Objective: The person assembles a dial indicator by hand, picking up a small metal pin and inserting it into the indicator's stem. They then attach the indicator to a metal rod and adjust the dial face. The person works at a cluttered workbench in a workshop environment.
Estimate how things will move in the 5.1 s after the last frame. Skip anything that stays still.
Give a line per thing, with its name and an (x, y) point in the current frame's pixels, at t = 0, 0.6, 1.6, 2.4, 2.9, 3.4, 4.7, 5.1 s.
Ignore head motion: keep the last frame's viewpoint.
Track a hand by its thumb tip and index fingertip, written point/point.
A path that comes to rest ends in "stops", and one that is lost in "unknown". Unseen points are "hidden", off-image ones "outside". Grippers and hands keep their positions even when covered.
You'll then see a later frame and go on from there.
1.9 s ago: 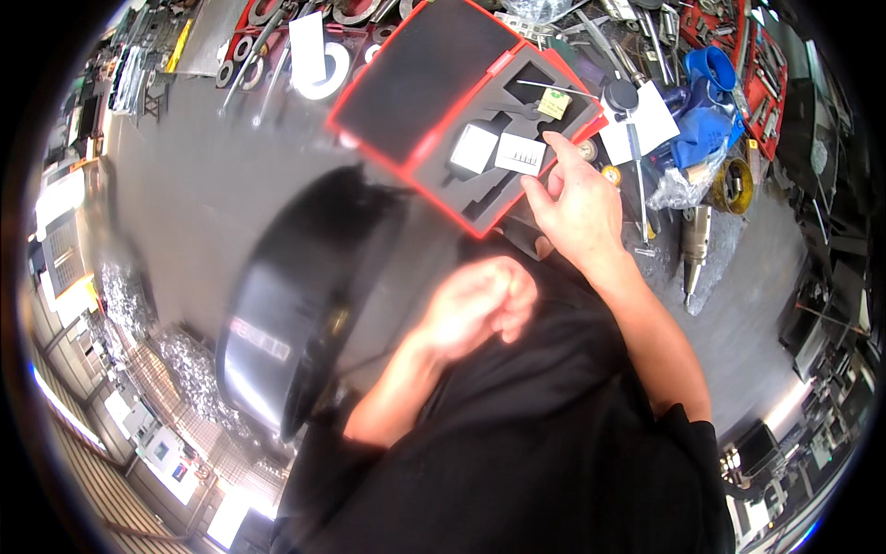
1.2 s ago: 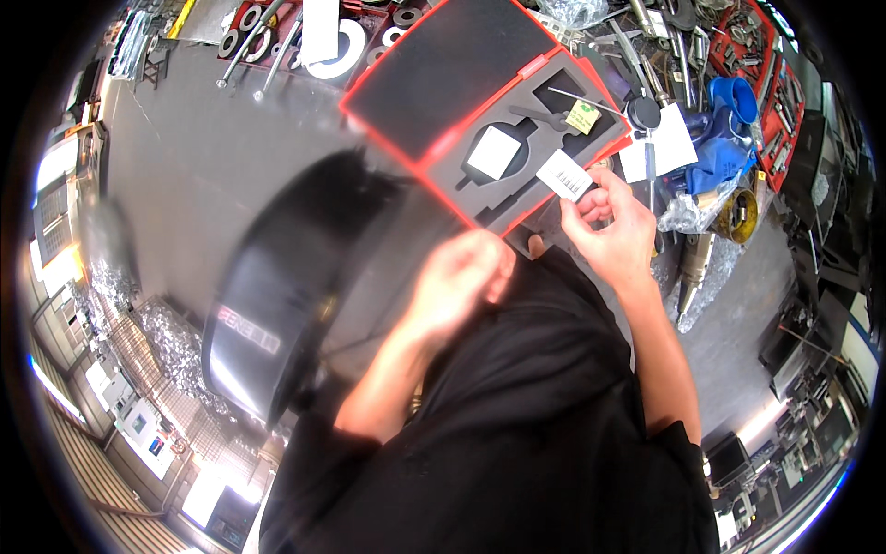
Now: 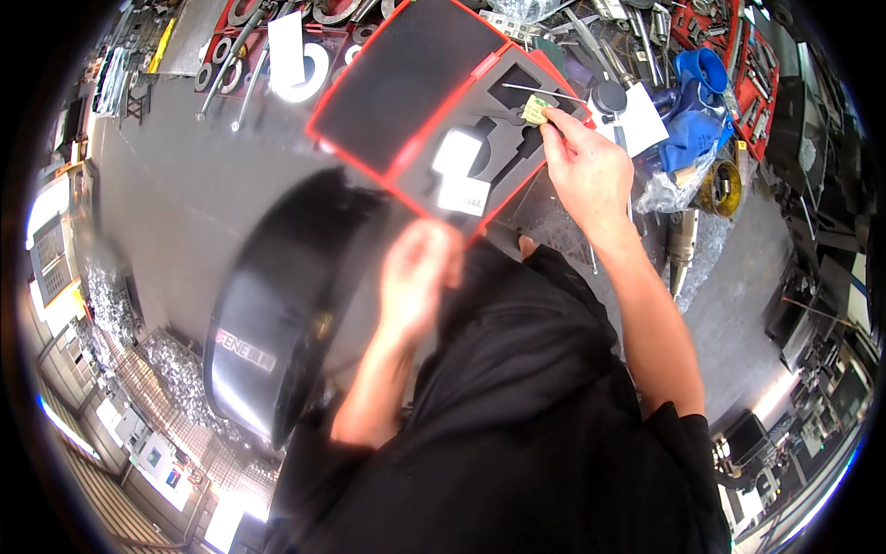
dial bore gauge with long metal stem: (620, 138) (620, 138) (620, 138) (622, 155) (664, 234) (613, 354) (577, 370) (571, 372)
small yellow-green and tan packet: (537, 111) hidden (492, 188) stops
left hand: (437, 225)/(451, 252) (440, 222)/(447, 269) (553, 280)/(540, 302) (580, 306)/(580, 303) (620, 290)/(645, 263) (631, 361)/(602, 346) (604, 346)/(565, 348) (597, 349)/(561, 351)
right hand: (548, 129)/(553, 112) (504, 169)/(503, 193) (557, 306)/(560, 291) (619, 227)/(619, 232) (656, 314)/(635, 319) (714, 353)/(664, 383) (673, 338)/(684, 335) (659, 337)/(661, 338)

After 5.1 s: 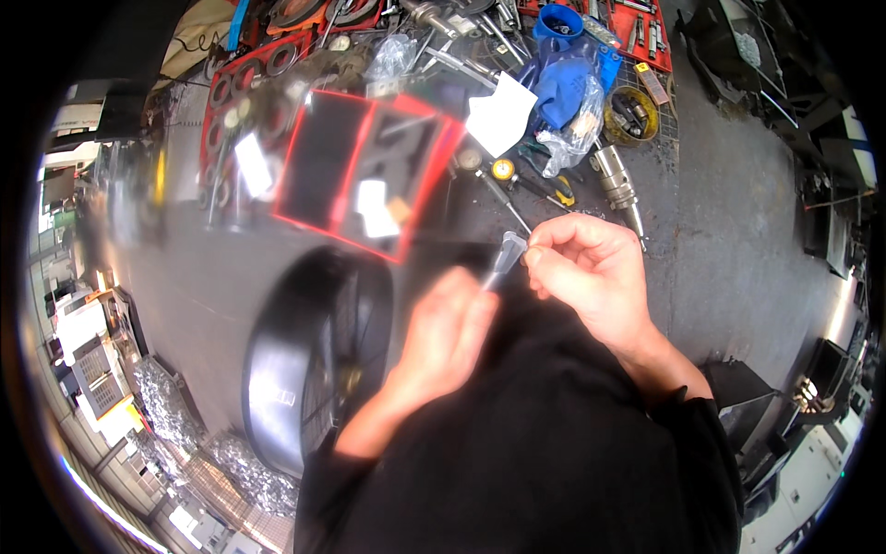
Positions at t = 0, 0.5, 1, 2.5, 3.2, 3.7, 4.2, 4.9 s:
dial bore gauge with long metal stem: (464, 317) (455, 316) (432, 323) (414, 313) stops
small metal pin: (527, 248) (522, 248) (512, 244) (465, 242) hidden hidden hidden hidden
left hand: (490, 292)/(473, 310) (488, 293)/(475, 309) (480, 296)/(472, 314) (451, 291)/(447, 309) stops
right hand: (530, 255)/(529, 255) (526, 254)/(525, 249) (515, 251)/(515, 245) (469, 255)/(466, 243) (460, 241)/(459, 229) (464, 252)/(460, 240) stops

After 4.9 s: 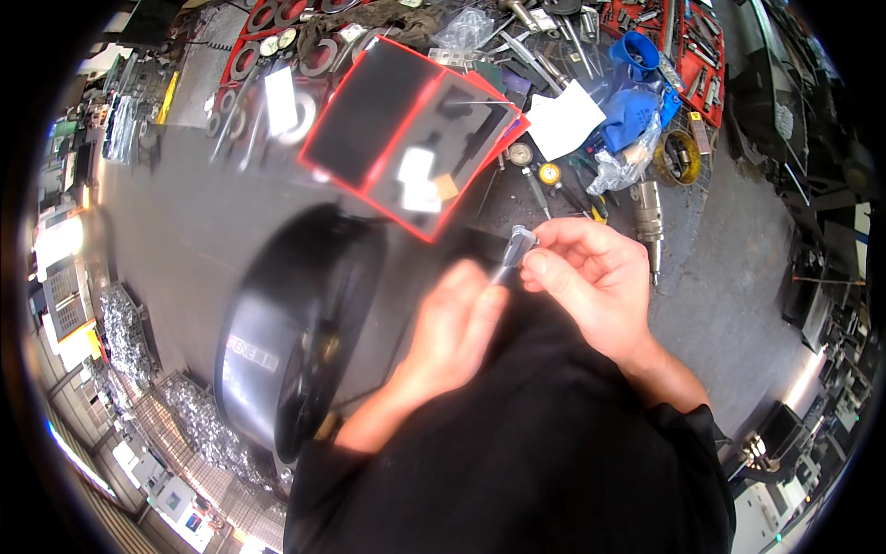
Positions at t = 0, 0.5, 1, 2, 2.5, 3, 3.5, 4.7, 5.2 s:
dial bore gauge with long metal stem: (475, 309) (475, 308) (474, 309) (474, 309) (475, 310) (475, 309) (475, 307) (474, 306) (439, 300)
small metal pin: hidden hidden hidden hidden hidden hidden hidden (529, 238) (469, 226)
left hand: (500, 288)/(490, 304) (500, 288)/(492, 303) (498, 288)/(491, 303) (499, 286)/(486, 305) (501, 286)/(485, 306) (498, 289)/(492, 302) (498, 282)/(483, 302) (497, 282)/(480, 303) (449, 275)/(445, 308)
right hand: (534, 261)/(529, 239) (533, 257)/(529, 236) (535, 256)/(531, 233) (533, 257)/(530, 237) (536, 260)/(532, 235) (534, 257)/(531, 233) (536, 254)/(531, 235) (536, 245)/(540, 232) (479, 223)/(481, 214)

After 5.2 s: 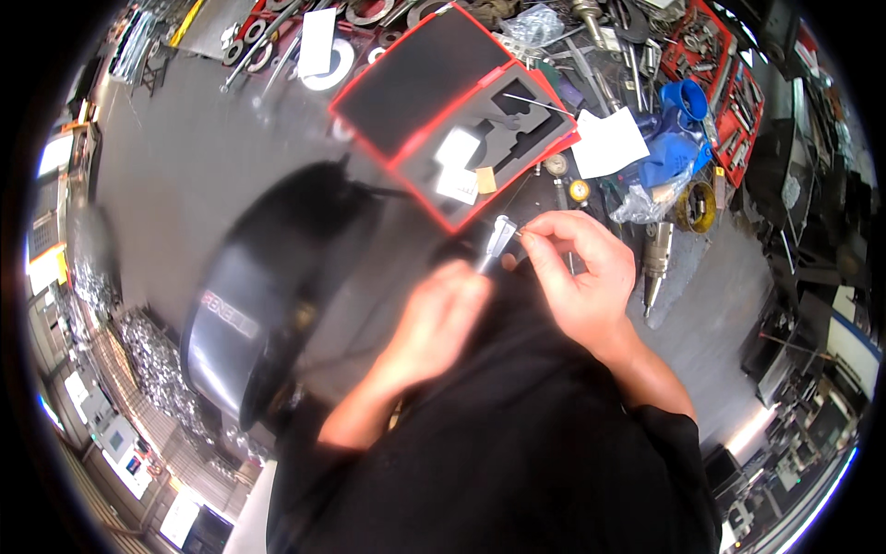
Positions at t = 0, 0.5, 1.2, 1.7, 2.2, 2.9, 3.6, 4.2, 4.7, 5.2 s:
dial bore gauge with long metal stem: (462, 299) (425, 278) (428, 276) (417, 274) (398, 282) (397, 285) (405, 274) (458, 126) (495, 123) (492, 122)
small metal pin: (518, 233) (474, 209) (470, 202) (467, 196) hidden hidden hidden hidden hidden hidden
small metal ring nut: hidden hidden (488, 141) (488, 141) hidden hidden (507, 140) hidden hidden hidden
left hand: (482, 277)/(464, 308) (445, 258)/(443, 296) (455, 257)/(449, 288) (441, 254)/(439, 286) (414, 259)/(422, 294) (415, 261)/(423, 297) (421, 250)/(429, 288) (486, 97)/(467, 116) (536, 111)/(510, 108) (525, 114)/(501, 107)
right hand: (529, 232)/(533, 223) (514, 145)/(510, 136) (476, 203)/(473, 215) (478, 200)/(478, 190) (467, 181)/(457, 177) (461, 172)/(451, 163) (513, 144)/(513, 138) (508, 147)/(517, 144) (591, 234)/(589, 235) (610, 254)/(612, 252)

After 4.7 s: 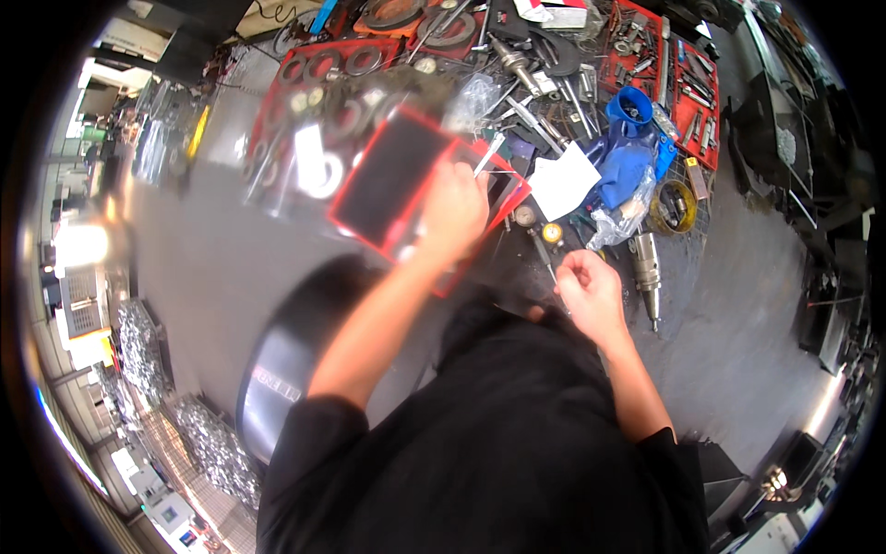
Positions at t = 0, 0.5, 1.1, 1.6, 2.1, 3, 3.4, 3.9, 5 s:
small metal pin: hidden hidden hidden hidden (554, 303) (560, 316) (557, 313) (557, 332) (564, 342)
small metal ring nut: hidden hidden hidden hidden hidden (565, 317) hidden hidden (568, 345)
left hand: (487, 177)/(468, 180) (482, 181)/(464, 181) (514, 271)/(536, 254) (508, 273)/(527, 244) (508, 290)/(512, 291) unknown
right hand: (559, 269)/(560, 271) (578, 282)/(580, 280) (574, 302)/(572, 286) (571, 299)/(569, 283) (564, 304)/(564, 295) (570, 315)/(569, 309) (566, 315)/(566, 308) (563, 339)/(563, 327) (567, 341)/(566, 336)

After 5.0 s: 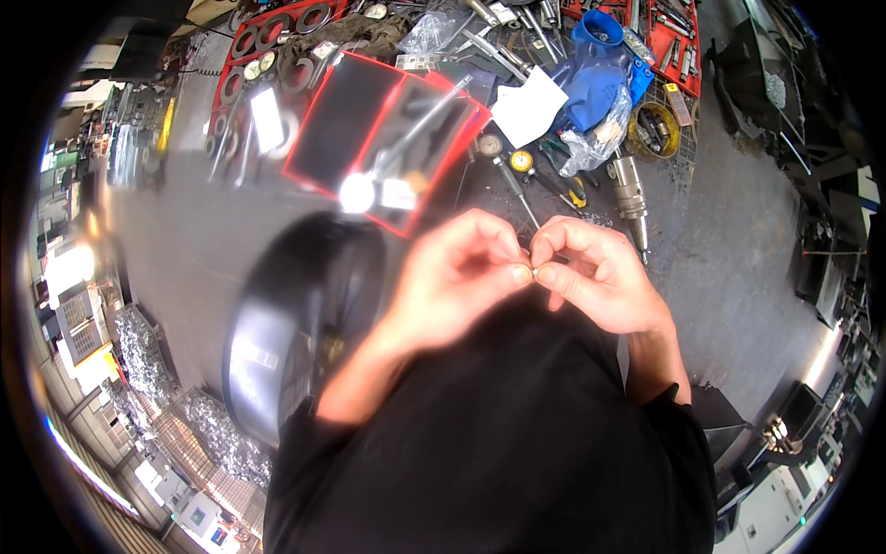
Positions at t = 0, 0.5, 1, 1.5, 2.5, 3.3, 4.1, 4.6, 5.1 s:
small metal pin: (533, 270) (530, 263) (526, 250) (531, 265) (534, 279) (528, 271) (522, 258) hidden hidden
left hand: (524, 275)/(509, 252) (520, 268)/(502, 246) (518, 257)/(490, 243) (521, 269)/(477, 255) (524, 283)/(478, 284) (513, 271)/(483, 285) (501, 266)/(491, 272) (502, 266)/(495, 267) (509, 267)/(498, 262)
right hand: (536, 269)/(535, 264) (531, 261)/(532, 251) (528, 250)/(531, 237) (532, 263)/(533, 251) (544, 275)/(539, 267) (534, 266)/(527, 268) (532, 268)/(529, 256) (530, 266)/(538, 266) (528, 264)/(536, 264)

